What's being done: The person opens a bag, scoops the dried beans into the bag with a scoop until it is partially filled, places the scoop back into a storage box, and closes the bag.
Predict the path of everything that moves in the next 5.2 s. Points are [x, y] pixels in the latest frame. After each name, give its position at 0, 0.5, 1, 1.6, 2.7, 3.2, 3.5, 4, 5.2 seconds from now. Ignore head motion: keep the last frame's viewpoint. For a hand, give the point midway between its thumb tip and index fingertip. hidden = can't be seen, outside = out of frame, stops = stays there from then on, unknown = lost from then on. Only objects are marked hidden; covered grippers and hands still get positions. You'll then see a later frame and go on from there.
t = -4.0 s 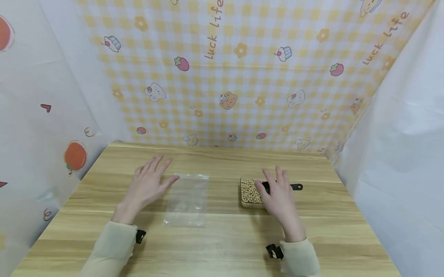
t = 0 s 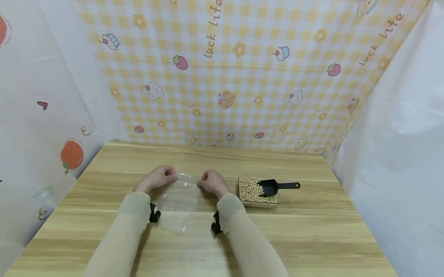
clear plastic zip bag: [180, 202] [177, 201] [183, 193] [195, 183] [204, 180] [202, 181] [201, 180] [203, 172] [215, 178]
left hand: [172, 178] [169, 172] [172, 162] [181, 158] [197, 162] [195, 169] [195, 171] [199, 172] [211, 179]
right hand: [197, 185] [194, 182] [199, 173] [210, 169] [206, 175] [203, 179] [202, 182] [199, 183] [213, 172]

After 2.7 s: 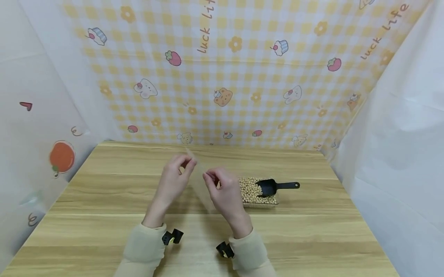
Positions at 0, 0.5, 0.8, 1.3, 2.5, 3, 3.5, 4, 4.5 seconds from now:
clear plastic zip bag: [200, 183] [197, 185] [196, 183] [198, 175] [211, 181] [211, 184] [214, 186] [214, 183] [214, 182]
left hand: [193, 164] [190, 172] [190, 173] [194, 175] [207, 182] [212, 185] [213, 187] [211, 184] [213, 183]
right hand: [202, 178] [199, 182] [197, 185] [195, 187] [209, 174] [208, 176] [211, 177] stops

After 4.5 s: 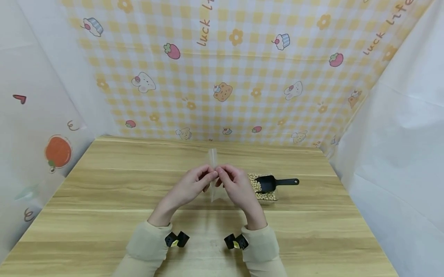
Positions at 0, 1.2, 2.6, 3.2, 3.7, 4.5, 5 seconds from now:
left hand: [212, 179] [210, 177] [198, 175] [207, 175] [198, 177] [180, 175] [192, 175]
right hand: [213, 172] [211, 177] [218, 175] [215, 177] [223, 176] [229, 174] [224, 175]

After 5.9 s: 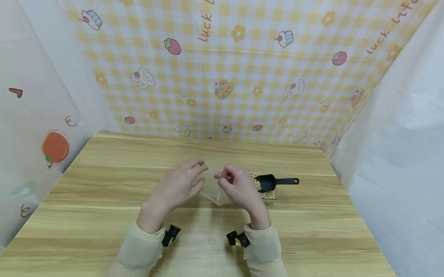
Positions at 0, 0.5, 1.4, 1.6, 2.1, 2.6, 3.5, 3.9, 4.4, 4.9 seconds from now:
clear plastic zip bag: [212, 185] [210, 179] [212, 173] [212, 174] [213, 168] [214, 171] [215, 175] [213, 175] [211, 174] [208, 171]
left hand: [202, 175] [198, 171] [199, 169] [199, 169] [200, 165] [203, 167] [203, 174] [200, 176] [197, 173] [194, 171]
right hand: [219, 182] [216, 187] [219, 171] [218, 172] [222, 171] [223, 168] [225, 173] [220, 169] [217, 168] [255, 160]

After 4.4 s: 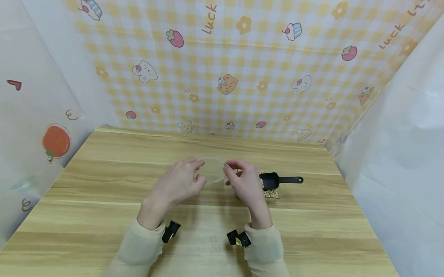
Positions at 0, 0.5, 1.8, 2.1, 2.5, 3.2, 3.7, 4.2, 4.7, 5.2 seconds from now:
black plastic scoop: [276, 181] [276, 181] [276, 182] [274, 182] [273, 182] [270, 182] [267, 181] [269, 181] [274, 178] [278, 172]
right hand: [220, 166] [259, 159] [289, 184] [287, 184] [278, 184] [272, 184] [269, 184] [273, 183] [281, 181] [286, 177]

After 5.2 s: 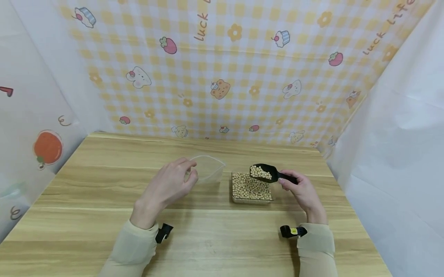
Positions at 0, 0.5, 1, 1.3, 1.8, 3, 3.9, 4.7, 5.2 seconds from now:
black plastic scoop: [270, 174] [266, 168] [253, 160] [244, 163] [233, 165] [227, 161] [250, 153] [284, 180] [278, 181]
right hand: [278, 179] [275, 173] [262, 166] [254, 168] [243, 169] [233, 161] [257, 153] [290, 181] [282, 182]

